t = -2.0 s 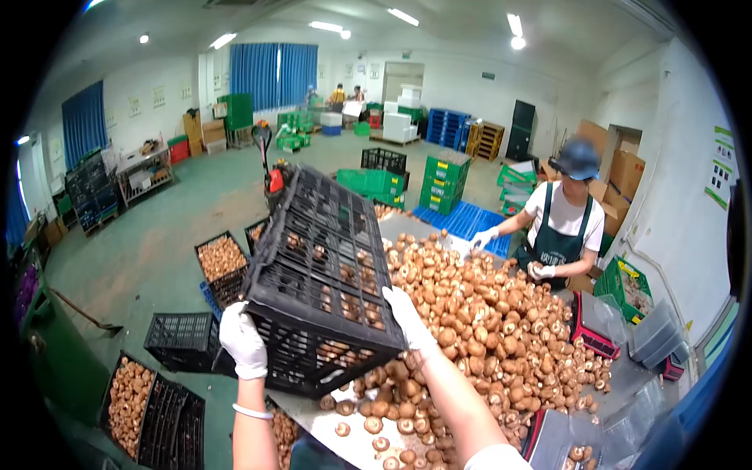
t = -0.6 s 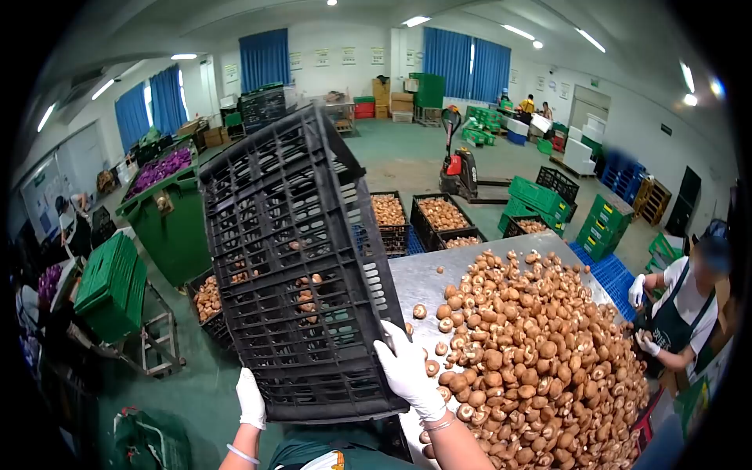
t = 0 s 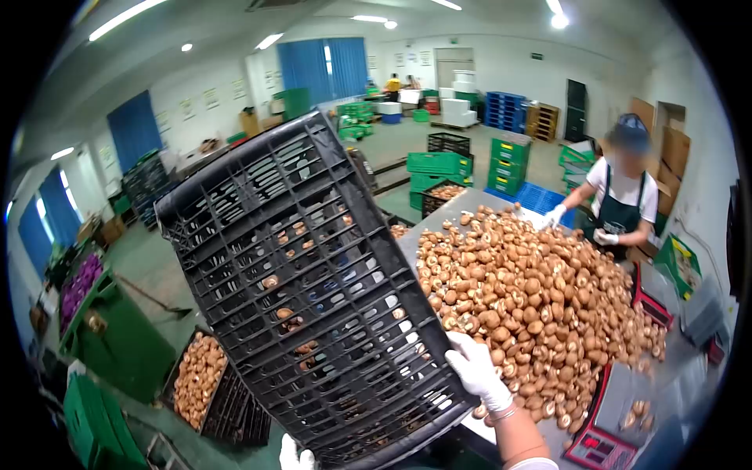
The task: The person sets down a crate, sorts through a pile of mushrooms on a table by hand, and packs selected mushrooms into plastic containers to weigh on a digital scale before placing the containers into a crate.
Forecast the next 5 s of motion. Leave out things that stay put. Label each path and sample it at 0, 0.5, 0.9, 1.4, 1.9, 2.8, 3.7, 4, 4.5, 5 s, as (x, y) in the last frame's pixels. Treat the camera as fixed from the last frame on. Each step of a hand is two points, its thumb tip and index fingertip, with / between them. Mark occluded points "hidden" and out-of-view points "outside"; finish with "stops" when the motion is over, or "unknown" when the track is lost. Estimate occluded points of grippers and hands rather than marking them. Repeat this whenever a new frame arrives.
black plastic crate: (315, 300) (344, 278) (358, 253) (415, 251) (417, 248) (394, 251) (272, 346) (294, 389) (327, 419) (340, 416)
left hand: (304, 453)/(291, 436) (317, 377)/(326, 371) (297, 362)/(304, 359) (313, 304)/(315, 311) (309, 305)/(315, 314) (318, 304)/(323, 308) (230, 420)/(235, 419) (242, 425)/(241, 420) (300, 453)/(294, 458) (300, 444)/(296, 441)
right hand: (444, 356)/(443, 333) (454, 321)/(455, 308) (457, 254)/(452, 250) (490, 271)/(484, 275) (493, 270)/(485, 272) (481, 247)/(471, 253) (310, 327)/(316, 328) (292, 400)/(295, 394) (350, 447)/(359, 433) (406, 433)/(409, 427)

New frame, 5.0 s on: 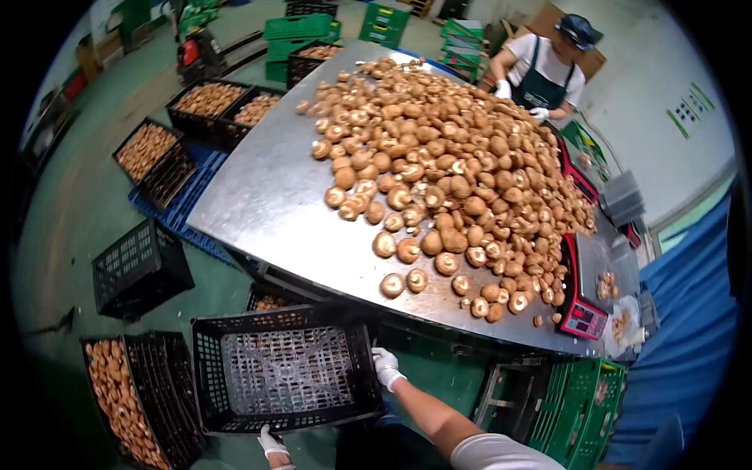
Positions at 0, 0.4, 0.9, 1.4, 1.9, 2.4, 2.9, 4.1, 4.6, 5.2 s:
black plastic crate: (288, 369) (325, 359) (320, 340) (335, 343) stops
left hand: (266, 424)/(259, 422) (279, 415)/(262, 404) (263, 373)/(252, 369) (308, 413)/(299, 406) (398, 397)/(394, 395) (377, 371)/(373, 360) (468, 213)/(456, 186) (468, 127)/(456, 116) (438, 251)/(419, 232) (442, 263)/(430, 240)
right hand: (370, 353)/(367, 344) (391, 366)/(401, 360) (389, 349)/(399, 338) (431, 439)/(430, 435) (496, 392)/(488, 386) (545, 336)/(530, 330) (555, 205)/(564, 181) (479, 165)/(490, 140) (545, 206)/(555, 192) (532, 233)/(540, 202)

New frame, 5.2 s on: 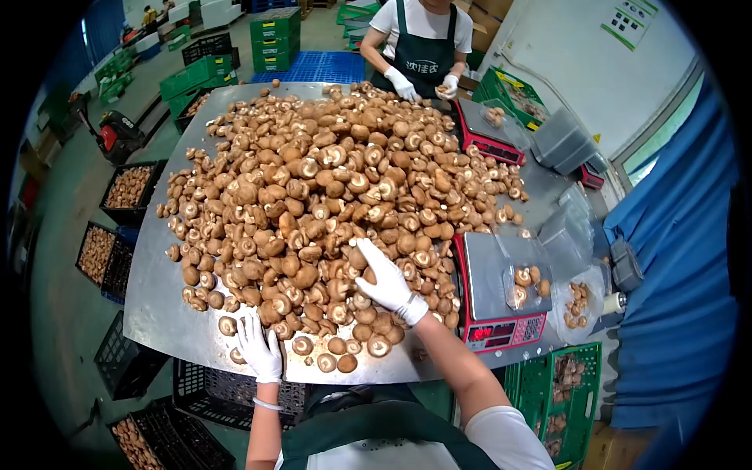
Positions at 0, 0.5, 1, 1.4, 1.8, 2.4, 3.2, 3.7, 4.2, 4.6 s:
round brown mushroom with pale stem: hidden hidden hidden (292, 319) (281, 348) hidden hidden (234, 387) stops
large brown mushroom: hidden hidden hidden hidden hidden (413, 301) (399, 345) (413, 338) (428, 330) (537, 287)
brown and white mushroom: hidden hidden hidden (425, 312) (423, 318) (420, 329) (406, 368) (425, 362) (442, 357) (465, 321)
left hand: (273, 332)/(254, 316) (294, 352)/(282, 335) (371, 297)/(373, 268) (318, 324)/(312, 306) (274, 364)/(290, 346) (220, 391)/(203, 382) (218, 344)/(232, 336) (301, 362)/(290, 344) (435, 352)/(430, 314) (454, 320)/(453, 311)
right hand: (357, 280)/(359, 240) (413, 298)/(414, 295) (418, 295)/(404, 295) (422, 290)/(401, 293) (385, 281)/(379, 257) (429, 295)/(414, 278) (414, 337)/(395, 330) (379, 357)/(370, 338) (441, 321)/(418, 318) (541, 285)/(527, 276)

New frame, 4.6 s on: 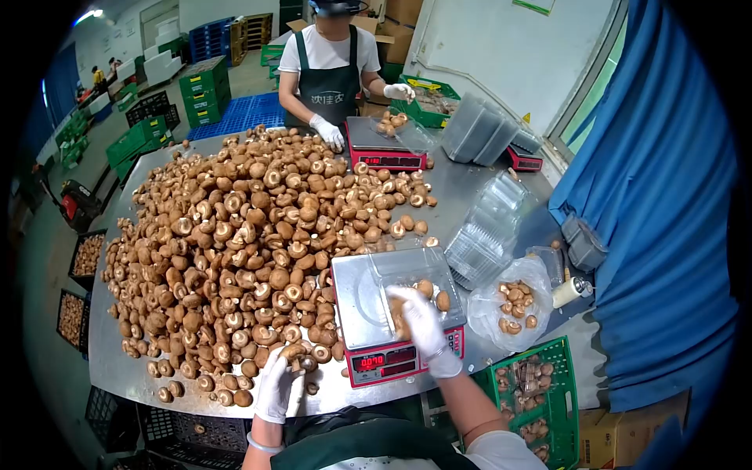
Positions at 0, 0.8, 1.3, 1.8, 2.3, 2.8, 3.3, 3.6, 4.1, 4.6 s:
brown and white mushroom: (293, 356) (262, 397) (176, 415) (126, 417) hidden hidden hidden hidden hidden hidden
left hand: (284, 355)/(295, 345) (251, 396)/(266, 384) (167, 428)/(154, 423) (152, 355)/(137, 345) (181, 382)/(156, 359) (188, 371)/(158, 349) (182, 364)/(157, 335) (165, 361)/(153, 336) (160, 278)/(151, 265) (115, 371)/(107, 372)
right hand: (400, 305)/(387, 297) (300, 406)/(283, 378) (258, 365)/(252, 336) (252, 359)/(252, 335) (254, 385)/(244, 351) (210, 362)/(199, 323) (200, 345)/(189, 311) (200, 345)/(192, 321) (210, 263)/(206, 248) (169, 385)/(163, 372)

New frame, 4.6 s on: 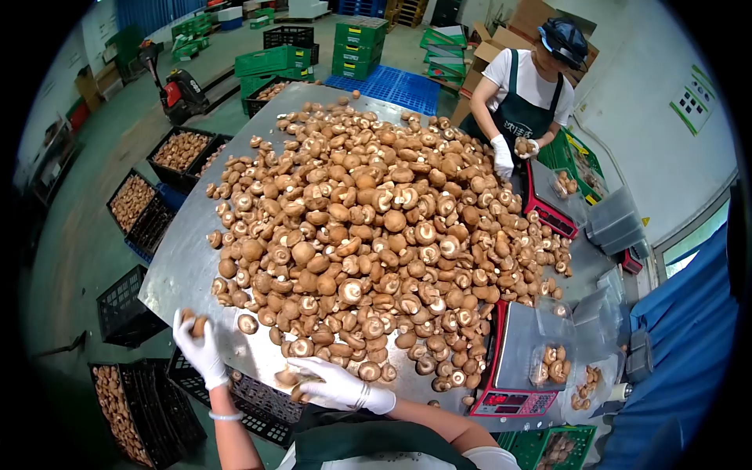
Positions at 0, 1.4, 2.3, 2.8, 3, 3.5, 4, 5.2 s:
brown mushroom: (195, 323) (227, 383) stops
pair of brown mushrooms: hidden (322, 312) (339, 320) (348, 333) (364, 343) (443, 384) (563, 368) hidden
brown mushroom with white underside: hidden hidden hidden hidden (234, 262) (408, 308) (554, 359) hidden
left hand: (207, 325)/(193, 323) (317, 315)/(307, 284) (313, 318)/(314, 298) (260, 256)/(250, 238) (236, 258)/(234, 248) (386, 292)/(423, 293) (551, 368)/(560, 342) (410, 407)/(403, 396)
right hand: (304, 377)/(295, 356) (330, 303)/(322, 290) (349, 312)/(327, 298) (363, 318)/(335, 308) (382, 328)/(352, 317) (453, 377)/(440, 361) (567, 366)/(575, 349) (575, 378)/(574, 366)

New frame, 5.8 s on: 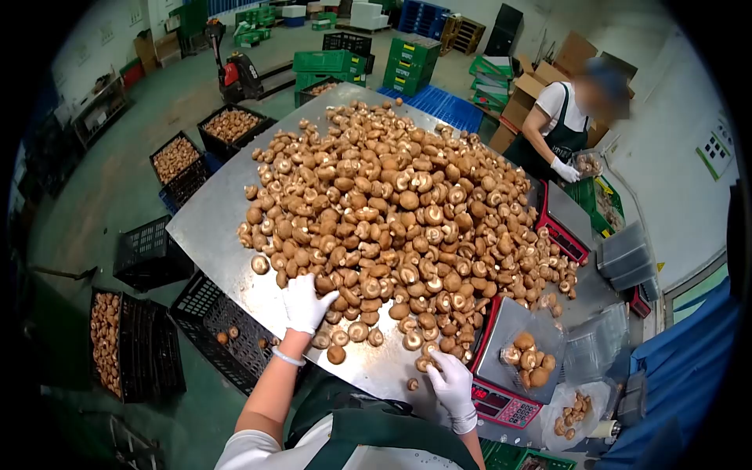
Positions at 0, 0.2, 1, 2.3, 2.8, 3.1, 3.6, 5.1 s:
clear plastic clamshell container: (530, 352) (530, 352) (530, 352) (530, 352) (530, 352) (530, 352) (530, 352) outside
large brown mushroom: hidden hidden (325, 275) (388, 329) (530, 344) (520, 361) (520, 361) hidden
left hand: (333, 294)/(313, 278) (325, 289)/(321, 280) (309, 272)/(329, 274) (385, 342)/(387, 308) (400, 323)/(406, 313) (454, 346)/(460, 333) (498, 353)/(499, 342) (528, 414)/(529, 408)
right hand: (428, 367)/(433, 353) (426, 365)/(431, 352) (419, 358)/(422, 343) (405, 327)/(388, 316) (523, 350)/(543, 334) (557, 372)/(577, 359) (576, 370)/(583, 354) outside

